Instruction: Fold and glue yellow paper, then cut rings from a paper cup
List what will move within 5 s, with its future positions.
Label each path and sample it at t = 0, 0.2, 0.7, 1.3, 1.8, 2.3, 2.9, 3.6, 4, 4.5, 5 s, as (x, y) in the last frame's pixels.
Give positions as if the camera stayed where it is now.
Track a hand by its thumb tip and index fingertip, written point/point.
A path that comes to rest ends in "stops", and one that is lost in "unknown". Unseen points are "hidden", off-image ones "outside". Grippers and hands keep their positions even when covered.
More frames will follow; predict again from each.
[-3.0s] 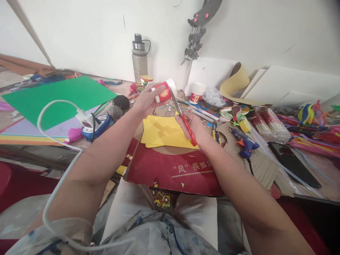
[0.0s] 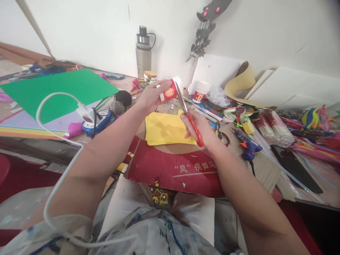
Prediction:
left hand: (172, 81)/(171, 82) (172, 79)/(172, 81) (171, 81)/(173, 83) (175, 83)/(174, 83) (176, 84)/(174, 85) (175, 84)/(174, 85) (174, 84)/(173, 82) (178, 89)/(177, 84) (176, 82)/(174, 83) (176, 82)/(174, 84) (177, 84)/(174, 86)

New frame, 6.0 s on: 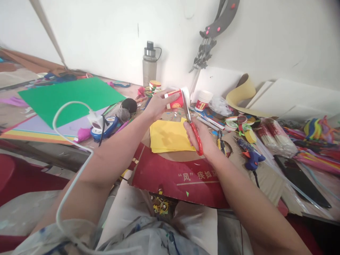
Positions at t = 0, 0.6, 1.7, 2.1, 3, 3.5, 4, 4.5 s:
left hand: (181, 92)/(179, 92) (185, 94)/(181, 96) (184, 96)/(180, 97) (183, 99)/(179, 91) (176, 87)/(178, 98) (163, 93)/(162, 97) (176, 92)/(178, 100) (179, 93)/(177, 95)

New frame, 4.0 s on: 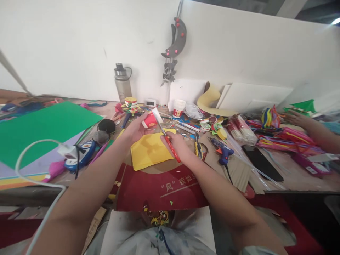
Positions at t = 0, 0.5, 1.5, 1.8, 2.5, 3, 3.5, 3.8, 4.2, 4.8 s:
left hand: (150, 111)/(153, 116) (152, 111)/(151, 112) (153, 112)/(152, 113) (153, 112)/(153, 113) (156, 115)/(154, 113) (155, 116)/(154, 112) (144, 109)/(151, 119) (149, 109)/(154, 117) stops

